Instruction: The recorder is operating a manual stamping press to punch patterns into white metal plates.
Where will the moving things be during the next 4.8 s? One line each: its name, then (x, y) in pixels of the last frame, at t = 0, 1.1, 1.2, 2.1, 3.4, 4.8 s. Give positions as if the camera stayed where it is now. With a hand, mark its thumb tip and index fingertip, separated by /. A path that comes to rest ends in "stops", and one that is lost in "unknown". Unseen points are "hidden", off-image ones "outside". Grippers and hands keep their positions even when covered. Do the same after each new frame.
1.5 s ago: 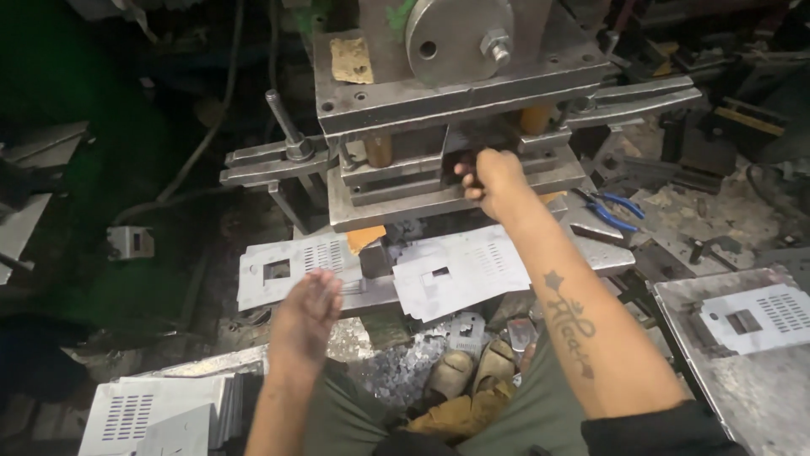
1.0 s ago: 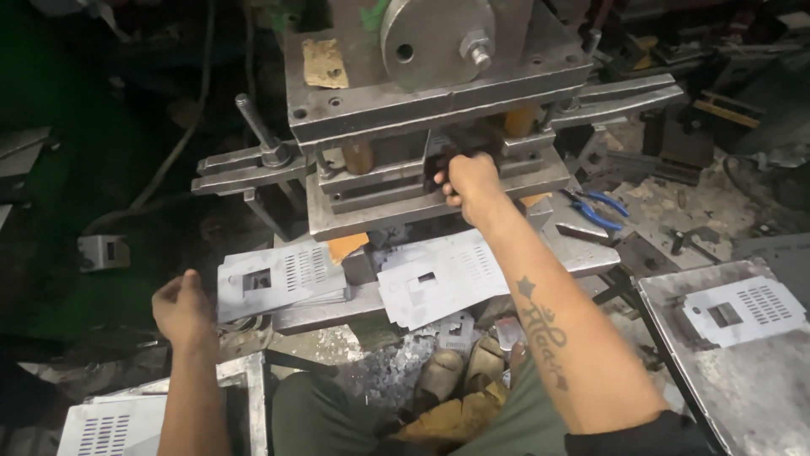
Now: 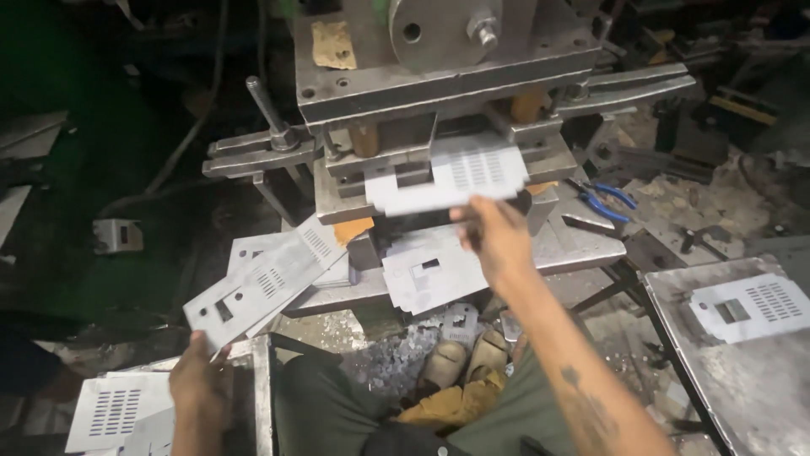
white slotted metal plate: (445, 175) (455, 264) (455, 264) (455, 264) hidden hidden
white slotted metal plate: (263, 284) (463, 133) (462, 131) (464, 141) (457, 274) (459, 261)
white slotted metal plate: (251, 251) (251, 251) (251, 251) (285, 269) (437, 222) (469, 132)
left hand: (192, 335)/(206, 338) (338, 247)/(362, 246) (319, 278)/(334, 273) (238, 315)/(252, 324) (348, 252)/(363, 247) (267, 336)/(287, 333)
right hand: (474, 199)/(466, 198) (453, 156)/(444, 163) (456, 158)/(442, 163) (471, 162)/(457, 155) (463, 286)/(449, 283) (475, 157)/(462, 146)

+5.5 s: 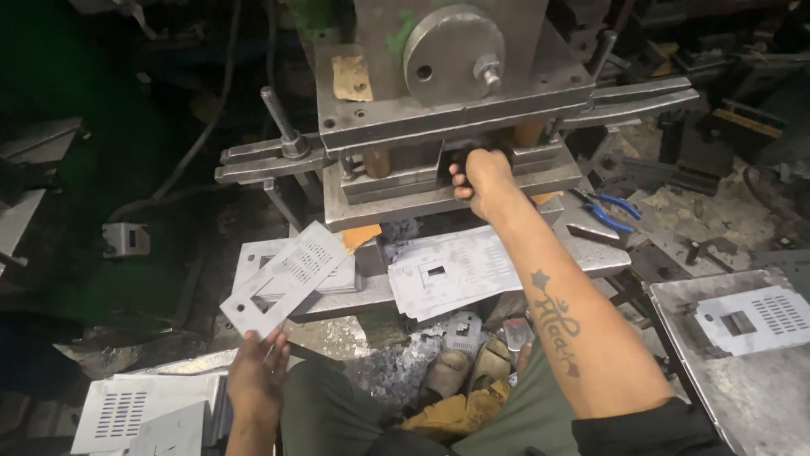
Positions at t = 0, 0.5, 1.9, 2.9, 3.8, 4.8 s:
white slotted metal plate: (463, 152) (459, 172) (459, 268) (459, 268) hidden hidden
white slotted metal plate: (287, 280) (273, 294) (472, 142) (462, 151) (459, 267) (459, 267)
white slotted metal plate: (258, 256) (258, 256) (258, 256) (296, 274) (242, 328) (452, 161)
left hand: (249, 335)/(263, 333) (239, 357)/(241, 351) (303, 282)/(304, 276) (235, 316)/(244, 316) (160, 354)/(176, 356) (361, 247)/(382, 239)
right hand: (474, 165)/(463, 156) (481, 181)/(477, 179) (469, 158)/(465, 156) (474, 165)/(458, 157) (489, 310)/(478, 325) (458, 161)/(447, 163)

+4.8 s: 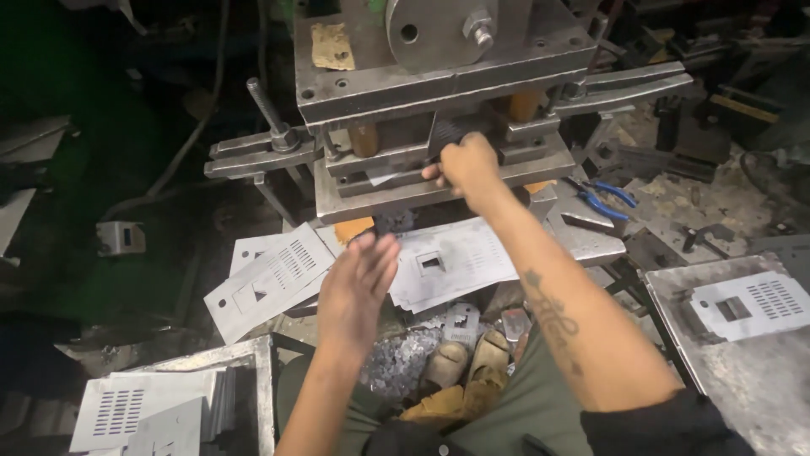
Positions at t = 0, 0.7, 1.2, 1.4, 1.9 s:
white slotted metal plate: (437, 155) (463, 137) (461, 134) (462, 137) (452, 144)
left hand: (350, 245)/(372, 235) (312, 314)/(326, 306) (303, 324)/(318, 316) (280, 360)/(294, 356) (213, 339)/(242, 337)
right hand: (449, 156)/(438, 157) (469, 149)/(462, 146) (468, 156)/(455, 149) (461, 161)/(446, 156) (461, 161)/(445, 154)

